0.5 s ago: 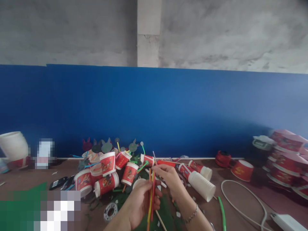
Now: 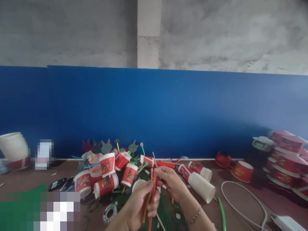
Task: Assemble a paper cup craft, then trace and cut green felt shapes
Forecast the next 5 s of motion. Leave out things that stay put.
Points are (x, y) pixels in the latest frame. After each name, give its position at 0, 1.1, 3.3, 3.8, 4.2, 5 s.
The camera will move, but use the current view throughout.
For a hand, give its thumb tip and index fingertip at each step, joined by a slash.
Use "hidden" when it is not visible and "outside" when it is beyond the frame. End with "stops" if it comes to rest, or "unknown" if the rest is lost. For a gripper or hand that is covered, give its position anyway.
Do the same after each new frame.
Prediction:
bundle of red, orange and yellow straws: (151, 192) (152, 194) (118, 177) (125, 179) (139, 176) (140, 175)
roll of clear tape: (110, 214) (110, 214) (111, 215) (143, 180) (148, 180) (150, 179)
red and white paper cup: (138, 186) (138, 186) (138, 186) (145, 193) (148, 191) (148, 191)
left hand: (155, 180)/(159, 185) (157, 181)/(158, 186) (127, 163)/(125, 166) (133, 163)/(134, 167) (151, 180)/(150, 179) (150, 179)/(148, 178)
right hand: (154, 168)/(157, 177) (154, 170)/(153, 171) (107, 220)/(101, 219) (145, 179)/(144, 182) (151, 182)/(147, 185) (152, 180)/(151, 185)

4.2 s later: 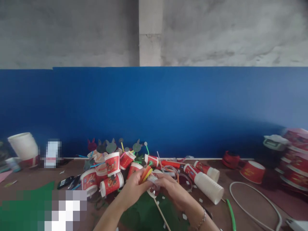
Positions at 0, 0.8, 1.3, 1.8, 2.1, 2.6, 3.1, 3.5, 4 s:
roll of clear tape: (154, 180) (155, 179) (157, 180) (157, 182) (155, 180) (155, 179) (156, 181) (158, 183) (157, 187)
right hand: (156, 182)/(153, 185) (158, 180)/(157, 185) (159, 181)/(159, 189) (160, 185)/(159, 191) (155, 180)/(160, 191) (159, 181)/(160, 189) (160, 184)/(160, 191) (162, 187)/(160, 193) (164, 189)/(161, 195)

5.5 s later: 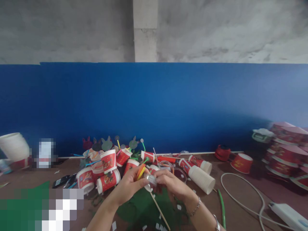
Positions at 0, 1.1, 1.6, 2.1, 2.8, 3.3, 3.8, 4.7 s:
bundle of red, orange and yellow straws: (141, 173) (140, 172) (137, 169) (141, 171) (140, 172) (140, 169) (145, 170) (148, 175)
roll of clear tape: (152, 180) (152, 178) (151, 172) (151, 175) (151, 176) (153, 172) (154, 173) (155, 175)
left hand: (150, 179)/(149, 177) (151, 178)/(149, 176) (148, 172)/(144, 170) (148, 171)/(146, 176) (149, 172)/(143, 179) (148, 171)/(147, 171) (150, 169)/(151, 177) (153, 175)/(152, 185)
right hand: (157, 181)/(154, 184) (157, 183)/(154, 186) (151, 178)/(150, 181) (150, 182)/(153, 185) (149, 183)/(147, 172) (155, 174)/(153, 177) (155, 171)/(155, 175) (153, 173)/(154, 180)

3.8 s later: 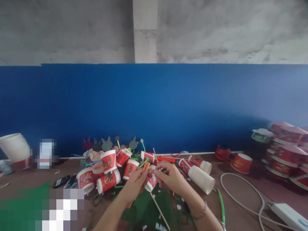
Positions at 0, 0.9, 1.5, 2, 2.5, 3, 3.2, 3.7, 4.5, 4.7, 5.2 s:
bundle of red, orange and yellow straws: (145, 170) (147, 175) (148, 176) (148, 177) (149, 177) (149, 179) (151, 183) (157, 205) (144, 186) (144, 176) (142, 175)
roll of clear tape: (154, 173) (155, 175) (155, 175) (156, 176) (157, 178) (161, 183) (160, 181) (154, 179) (153, 181) (150, 182) (153, 176)
left hand: (150, 169)/(151, 177) (152, 175)/(152, 185) (153, 174)/(153, 185) (155, 177)/(153, 188) (153, 174)/(151, 185) (153, 177)/(149, 189) (155, 184)/(151, 196) (163, 212)/(156, 229) (151, 182)/(147, 194) (148, 174)/(144, 184) (148, 172)/(145, 182)
right hand: (154, 171)/(155, 175) (152, 173)/(153, 180) (152, 171)/(154, 180) (151, 170)/(155, 180) (156, 184)/(153, 164) (160, 196)/(154, 188) (158, 195)/(152, 181) (157, 174)/(151, 166) (155, 183)/(150, 168) (153, 187)/(149, 169) (155, 179)/(152, 167)

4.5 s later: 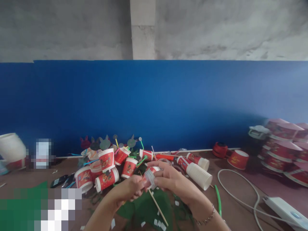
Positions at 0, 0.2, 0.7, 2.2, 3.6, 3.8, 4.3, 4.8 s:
bundle of red, orange and yellow straws: (142, 184) (142, 174) (140, 173) (141, 186) (150, 176) (153, 185) (156, 197) (144, 175)
roll of clear tape: (151, 179) (149, 179) (151, 174) (149, 180) (158, 173) (161, 177) (151, 178) (153, 183)
left hand: (149, 180)/(145, 192) (147, 172)/(143, 182) (146, 170)/(143, 180) (156, 184)/(150, 191) (151, 177)/(149, 189) (154, 186)/(152, 201) (161, 202)/(156, 217) (150, 172)/(146, 186)
right hand: (153, 181)/(148, 166) (151, 185)/(147, 167) (153, 177)/(150, 165) (148, 184)/(144, 167) (157, 185)/(149, 169) (157, 190)/(147, 174) (156, 178)/(147, 170) (159, 196)/(149, 167)

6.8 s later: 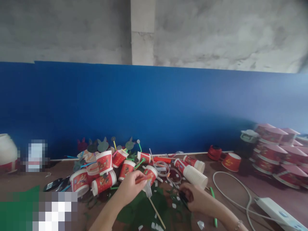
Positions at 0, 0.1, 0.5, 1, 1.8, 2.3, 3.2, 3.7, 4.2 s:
bundle of red, orange and yellow straws: (142, 180) (142, 179) (142, 179) (145, 178) (142, 174) (137, 175) (141, 186) (142, 189) (128, 183)
roll of clear tape: (148, 189) (148, 189) (148, 187) (153, 189) (149, 185) (143, 187) (144, 202) (141, 207) (139, 206)
black-handled scissors: (184, 196) (183, 196) (181, 203) (160, 181) (158, 182) (168, 184) (162, 196) (160, 200) (158, 206)
left hand: (146, 180)/(146, 182) (146, 179)/(146, 181) (145, 178)/(145, 181) (152, 175)/(150, 181) (148, 172)/(148, 175) (139, 177)/(142, 177) (144, 188)/(145, 188) (145, 190)/(145, 191) (137, 165)/(134, 166)
right hand: (193, 206)/(180, 195) (192, 207)/(179, 195) (193, 214)/(177, 201) (161, 192)/(156, 177) (152, 184)/(151, 180) (168, 193)/(160, 187) (172, 204)/(160, 202) (170, 208)/(161, 210) (169, 215)/(157, 209)

